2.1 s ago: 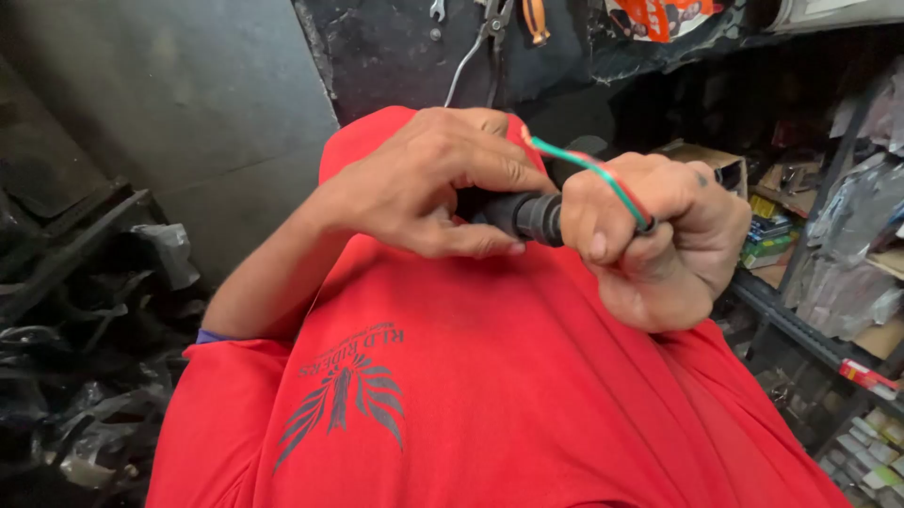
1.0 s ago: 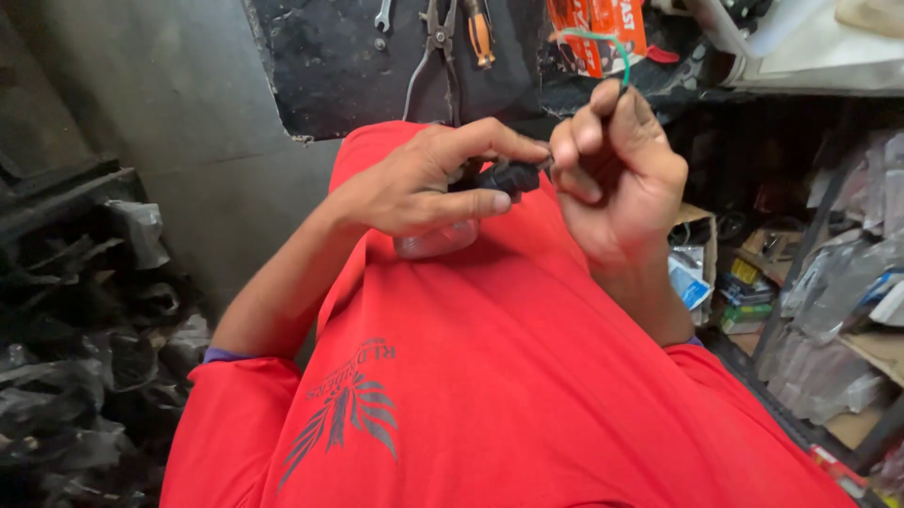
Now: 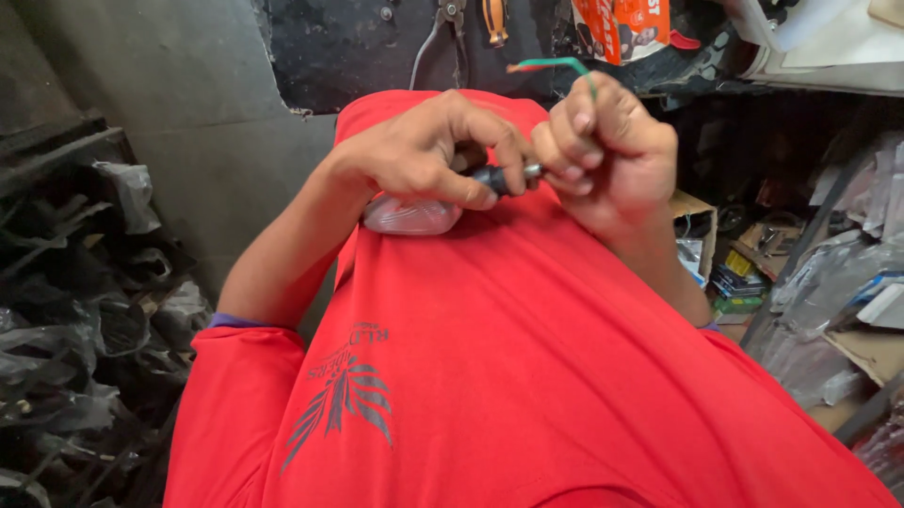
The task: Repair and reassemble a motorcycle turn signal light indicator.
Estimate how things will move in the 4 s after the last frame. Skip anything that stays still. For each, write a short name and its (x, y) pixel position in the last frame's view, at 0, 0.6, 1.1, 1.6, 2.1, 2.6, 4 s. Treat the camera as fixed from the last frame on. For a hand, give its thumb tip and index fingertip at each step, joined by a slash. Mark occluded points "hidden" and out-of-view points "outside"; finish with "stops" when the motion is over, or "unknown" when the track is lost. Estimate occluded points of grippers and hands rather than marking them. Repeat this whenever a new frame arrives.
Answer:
black turn signal with clear lens and wires: (438, 198) (448, 216) (440, 205) (437, 170) (441, 161) (452, 147) (561, 150)
left hand: (484, 207)/(510, 193) (500, 220)/(506, 202) (486, 212)/(497, 198) (478, 128)/(508, 120) (431, 124)/(506, 90) (410, 141)/(506, 104) (539, 171)/(578, 104)
right hand: (614, 91)/(591, 134) (572, 104)/(592, 143) (576, 93)/(599, 133) outside/(581, 23) outside/(554, 8) (558, 89)/(538, 71) (714, 121)/(699, 91)

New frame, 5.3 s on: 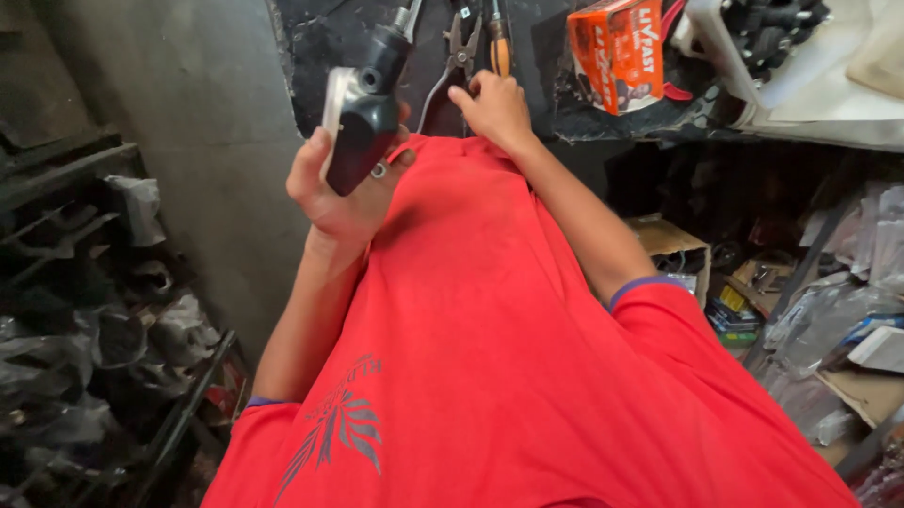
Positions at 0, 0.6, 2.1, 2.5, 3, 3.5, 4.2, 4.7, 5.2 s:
black turn signal with clear lens and wires: (363, 113) (292, 42) (415, 117) (480, 128) hidden hidden hidden (501, 73) (498, 76)
dark metal pliers: (460, 59) (379, 38) (563, 4) outside stops
silver hex nut: (379, 169) (315, 107) hidden (557, 70) (585, 59) (589, 39) (553, 55) (568, 27) (603, 6)
left hand: (311, 131)/(371, 92) (226, 57)/(321, 38) (429, 109)/(442, 70) (497, 124)/(510, 111) (525, 90)/(534, 98) (555, 57)/(557, 51) (548, 66)/(528, 42) (507, 95)/(489, 37) (497, 92)/(493, 61)
right hand: (453, 93)/(472, 94) (323, 121)/(318, 89) (546, 23)/(571, 28) (564, 67)/(560, 46) (602, 57)/(587, 40) (601, 37)/(592, 23) (563, 62)/(558, 46) (565, 31)/(563, 20) (603, 8)/outside

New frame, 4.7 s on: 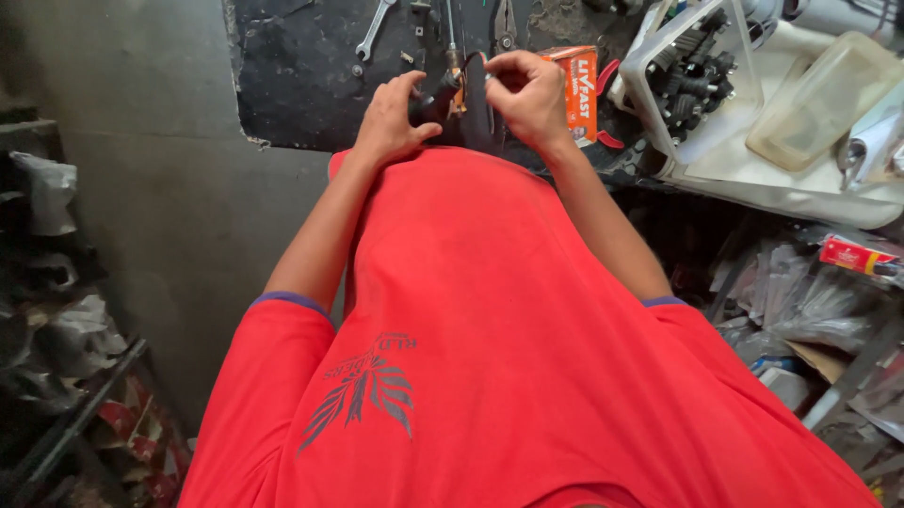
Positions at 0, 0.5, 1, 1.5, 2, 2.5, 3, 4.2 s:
black turn signal with clear lens and wires: (429, 107) (427, 110) (394, 103) (396, 115) (418, 125) (419, 132) (402, 130) (310, 33)
long orange-handled screwdriver: (452, 56) (452, 56) (452, 56) (452, 56) (452, 56) (452, 56) (452, 56) (476, 27)
silver hex nut: (489, 75) (520, 64) (507, 71) (499, 94) (491, 118) (494, 129) (469, 140) outside
left hand: (436, 129)/(421, 75) (426, 125)/(423, 96) (396, 118)/(400, 78) (392, 133)/(407, 99) (422, 134)/(411, 94) (396, 122)/(407, 109) (373, 118)/(390, 106) (317, 49)/(299, 21)
right hand: (486, 78)/(485, 68) (520, 65)/(520, 55) (509, 80)/(508, 62) (507, 98)/(505, 88) (489, 132)/(498, 107) (490, 155)/(495, 120) (462, 178)/(472, 129) (467, 58)/(483, 51)

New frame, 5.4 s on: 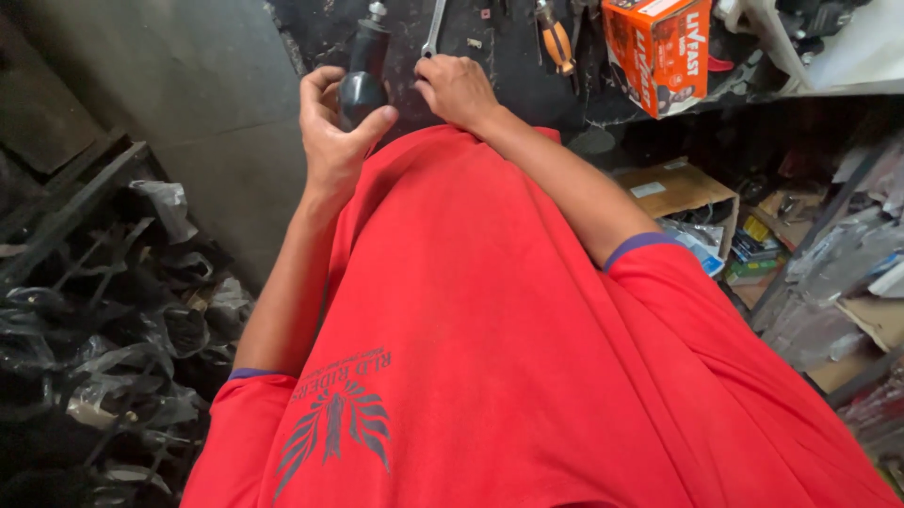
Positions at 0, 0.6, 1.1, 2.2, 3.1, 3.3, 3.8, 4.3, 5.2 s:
black turn signal with clear lens and wires: (363, 87) (448, 148) (465, 193) (467, 195) (381, 87) (357, 94) (359, 80) outside (351, 22)
long orange-handled screwdriver: (547, 20) (547, 20) (547, 20) (547, 20) (547, 20) (528, 36) (530, 5) (717, 167) (700, 227)
silver hex nut: (377, 10) (527, 126) hidden hidden hidden hidden hidden hidden hidden
left hand: (392, 112)/(346, 72) (452, 158)/(431, 128) (458, 207)/(457, 175) (449, 208)/(463, 178) (442, 123)/(433, 72) (420, 135)/(420, 98) (404, 132)/(409, 93) (344, 50)/(350, 30) (397, 108)/(363, 25)
right hand: (418, 82)/(423, 71) (600, 90)/(600, 85) (510, 197)/(538, 163) (503, 198)/(518, 189) (455, 161)/(484, 83) (541, 46)/(558, 16) (526, 48)/(542, 25) (739, 209)/(773, 183) (759, 261)/(797, 238)

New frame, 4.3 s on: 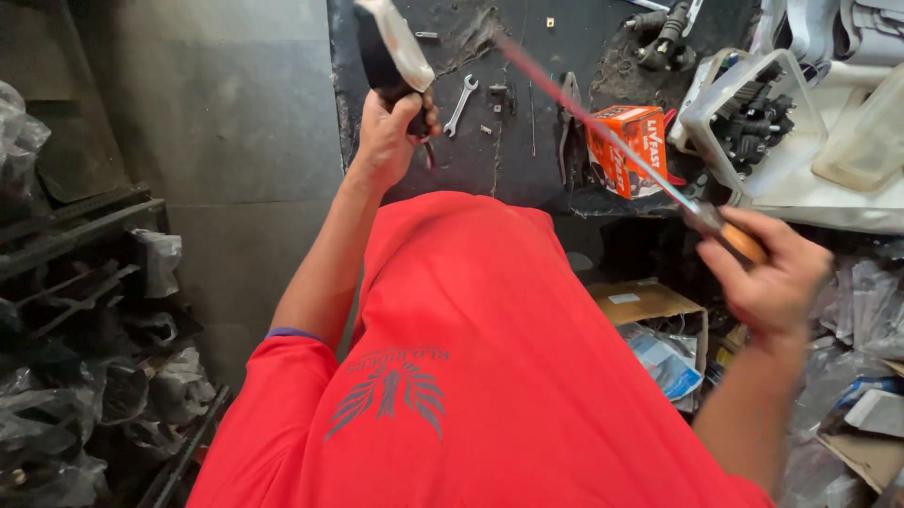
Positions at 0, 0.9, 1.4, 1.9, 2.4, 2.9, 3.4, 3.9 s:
black turn signal with clear lens and wires: (394, 54) (431, 73) (445, 86) (447, 99) (447, 103) (452, 109) (459, 117) (468, 117)
long orange-handled screwdriver: (685, 205) (676, 223) (668, 214) (652, 216) (647, 205) (635, 217) (634, 228) (651, 225)
left hand: (419, 95)/(424, 87) (448, 136)/(438, 78) (446, 143)/(430, 78) (452, 153)/(439, 102) (447, 153)/(435, 98) (450, 159)/(438, 103) (453, 165)/(449, 109) (463, 165)/(453, 111)
right hand: (706, 241)/(729, 219) (724, 254)/(747, 226) (757, 270)/(768, 238) (744, 278)/(777, 226) (751, 247)/(774, 209) (719, 249)/(767, 214) (714, 262)/(756, 232) (738, 253)/(773, 221)

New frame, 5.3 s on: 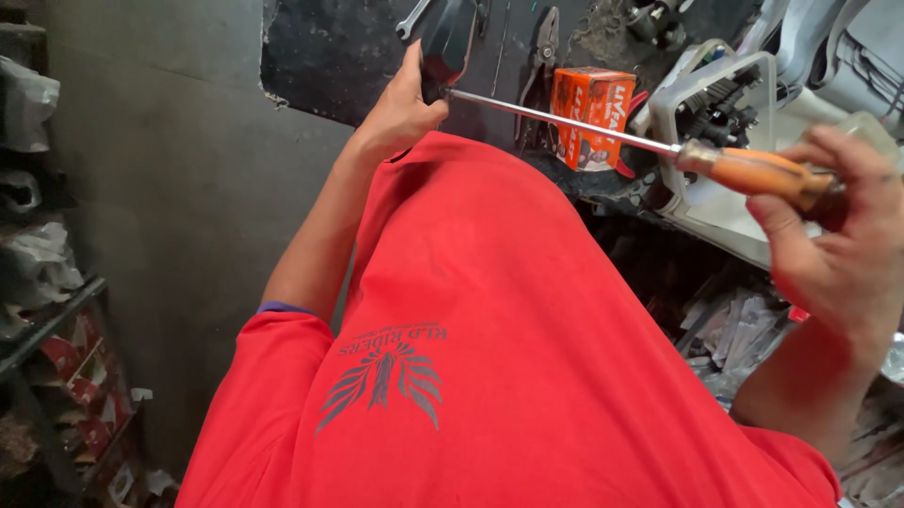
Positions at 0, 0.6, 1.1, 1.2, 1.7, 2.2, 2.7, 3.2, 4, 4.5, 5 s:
black turn signal with clear lens and wires: (446, 45) (448, 42) (447, 42) (448, 43) (447, 43) (467, 104) (459, 99) (459, 106) (468, 109) stops
long orange-handled screwdriver: (664, 150) (662, 153) (660, 157) (661, 155) (652, 168) (566, 164) (502, 152) (466, 143) (448, 114) (437, 142) (401, 156)
left hand: (441, 102)/(427, 35) (442, 103)/(433, 32) (438, 100)/(431, 30) (440, 100)/(431, 28) (438, 103)/(417, 12) (448, 138)/(466, 108) (415, 117)/(402, 85) (433, 123)/(412, 104) (445, 123)/(428, 102) stops
right hand: (754, 194)/(813, 159) (794, 178)/(822, 133) (742, 193)/(792, 138) (753, 176)/(795, 127) (740, 194)/(754, 164) (606, 197)/(614, 164) (544, 187)/(534, 160) (494, 182)/(495, 149) (468, 129)/(488, 99) (461, 188)/(473, 131) (445, 204)/(408, 168)

